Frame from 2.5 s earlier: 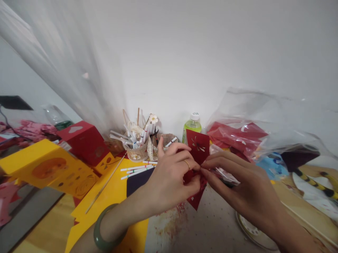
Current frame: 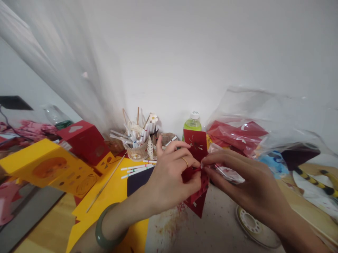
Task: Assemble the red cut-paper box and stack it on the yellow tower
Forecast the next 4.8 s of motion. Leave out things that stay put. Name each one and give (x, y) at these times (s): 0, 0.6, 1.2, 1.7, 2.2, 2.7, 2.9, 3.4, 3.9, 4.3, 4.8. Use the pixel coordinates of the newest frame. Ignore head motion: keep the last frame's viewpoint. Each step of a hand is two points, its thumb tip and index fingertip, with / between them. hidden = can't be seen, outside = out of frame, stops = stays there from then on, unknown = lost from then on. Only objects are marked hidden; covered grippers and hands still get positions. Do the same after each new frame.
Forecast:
red cut-paper box: (196, 173) (194, 172) (195, 170) (198, 166) (200, 169) (194, 179) (190, 180) (193, 165) (197, 168) (206, 176) (205, 184)
white tape backing strip: hidden hidden hidden hidden hidden (203, 166) (200, 168) (203, 161) (197, 154) (201, 157) (202, 159)
left hand: (196, 169)/(200, 172) (196, 165)/(199, 170) (194, 167)/(199, 170) (191, 164)/(197, 168) (194, 166)/(197, 172) (185, 161)/(189, 168) (184, 159)/(187, 166) (201, 165)/(207, 168) (200, 164)/(208, 169) (202, 166)/(206, 169) (203, 166)/(206, 170)
right hand: (208, 166)/(203, 167) (205, 169)/(200, 165) (211, 163)/(205, 166) (205, 163)/(198, 159) (207, 165)/(202, 168) (218, 167)/(213, 163) (215, 171)/(212, 172) (211, 164)/(208, 168) (210, 166)/(206, 171) (210, 169)/(205, 174) (208, 169)/(205, 174)

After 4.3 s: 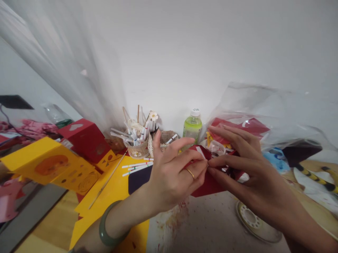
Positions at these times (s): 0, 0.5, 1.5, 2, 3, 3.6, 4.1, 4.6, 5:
red cut-paper box: (207, 172) (206, 180) (207, 183) (207, 181) (201, 173) (194, 168) (196, 163) (196, 165) (196, 170)
white tape backing strip: (201, 153) (203, 156) (202, 156) (203, 156) (196, 156) (194, 155) (195, 156) (296, 90) hidden
left hand: (203, 163)/(206, 166) (203, 163)/(207, 166) (204, 164)/(207, 169) (202, 164)/(206, 169) (193, 160)/(196, 167) (189, 159)/(198, 159) (196, 159)/(202, 157) (192, 161)/(200, 159) (191, 163)/(200, 157)
right hand: (211, 165)/(206, 170) (208, 166)/(205, 170) (209, 165)/(203, 171) (209, 167)/(203, 170) (207, 168)/(203, 175) (214, 157)/(212, 154) (205, 155)/(208, 158) (317, 90)/(306, 90) (293, 112)/(277, 102)

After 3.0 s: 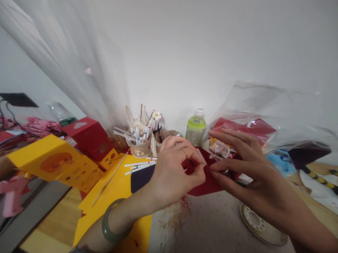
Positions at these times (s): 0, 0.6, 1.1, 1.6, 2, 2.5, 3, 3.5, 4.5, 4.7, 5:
red cut-paper box: (206, 174) (199, 169) (201, 164) (200, 165) (201, 170) (205, 167) (217, 169) (206, 160) (204, 169) (214, 201) (203, 213)
white tape backing strip: (201, 157) (199, 156) (200, 157) (308, 90) hidden hidden hidden hidden hidden hidden hidden
left hand: (198, 161)/(201, 168) (194, 159)/(203, 159) (200, 159)/(207, 157) (196, 161)/(205, 159) (196, 163)/(205, 158) (203, 163)/(202, 159) (193, 150)/(197, 135) (196, 145)/(195, 142) (191, 167)/(193, 147) (200, 226)/(200, 183) (192, 242)/(192, 201)
right hand: (212, 169)/(208, 176) (220, 158)/(217, 155) (210, 156)/(214, 159) (332, 90)/(318, 90) (303, 113)/(286, 102) (193, 182)/(215, 134) (223, 172)/(240, 132) (230, 153)/(236, 133) (217, 174)/(210, 165) (214, 177)/(206, 172) (211, 180)/(205, 169)

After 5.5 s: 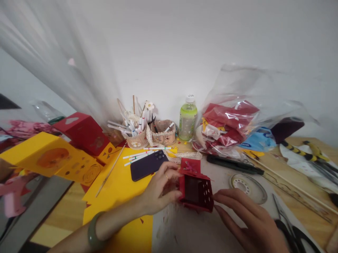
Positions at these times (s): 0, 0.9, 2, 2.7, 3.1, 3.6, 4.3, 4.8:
left hand: (184, 196)/(185, 180) (184, 198)/(182, 190) (185, 205)/(180, 202) (187, 211)/(188, 179) (186, 210)/(191, 182) (184, 208)/(195, 199) (184, 211)/(195, 199) (183, 211)/(194, 197)
right hand: (221, 206)/(213, 199) (209, 204)/(209, 206) (213, 209)/(205, 201) (215, 211)/(208, 205) (216, 214)/(207, 206) (219, 216)/(209, 209) (221, 216)/(210, 211) (223, 219)/(208, 213)

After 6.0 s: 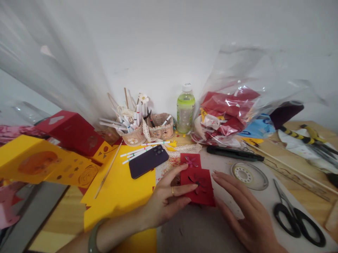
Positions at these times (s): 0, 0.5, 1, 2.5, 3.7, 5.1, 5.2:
red cut-paper box: (196, 184) (196, 184) (198, 191) stops
left hand: (188, 201)/(198, 187) (187, 198)/(192, 173) (180, 191)/(188, 169) (188, 197)/(194, 190) (191, 199)/(195, 182) (193, 199)/(196, 176) (194, 199)/(196, 175)
right hand: (220, 197)/(212, 180) (213, 196)/(206, 180) (220, 201)/(213, 181) (217, 202)/(209, 190) (212, 201)/(208, 182) (204, 193)/(202, 172) (204, 192)/(201, 170)

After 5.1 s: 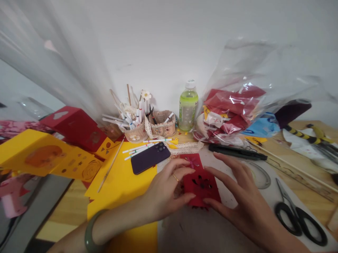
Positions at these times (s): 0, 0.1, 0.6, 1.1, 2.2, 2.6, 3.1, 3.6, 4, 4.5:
red cut-paper box: (200, 186) (200, 186) (200, 186) (200, 186) (204, 191) (210, 197) (211, 196) (219, 187) (215, 168) (201, 150)
left hand: (195, 195)/(198, 173) (196, 195)/(198, 172) (196, 195)/(198, 171) (199, 193)/(199, 171) (199, 205)/(194, 161) (202, 231)/(200, 174) (196, 235)/(199, 182) (211, 211)/(200, 170) (213, 188)/(199, 147) (201, 166)/(185, 131)
right hand: (206, 190)/(203, 169) (205, 188)/(203, 167) (206, 181)/(203, 164) (214, 186)/(208, 163) (218, 209)/(217, 162) (216, 230)/(211, 170) (228, 203)/(225, 167) (224, 201)/(229, 172) (215, 184)/(220, 165) (233, 164)/(239, 135)

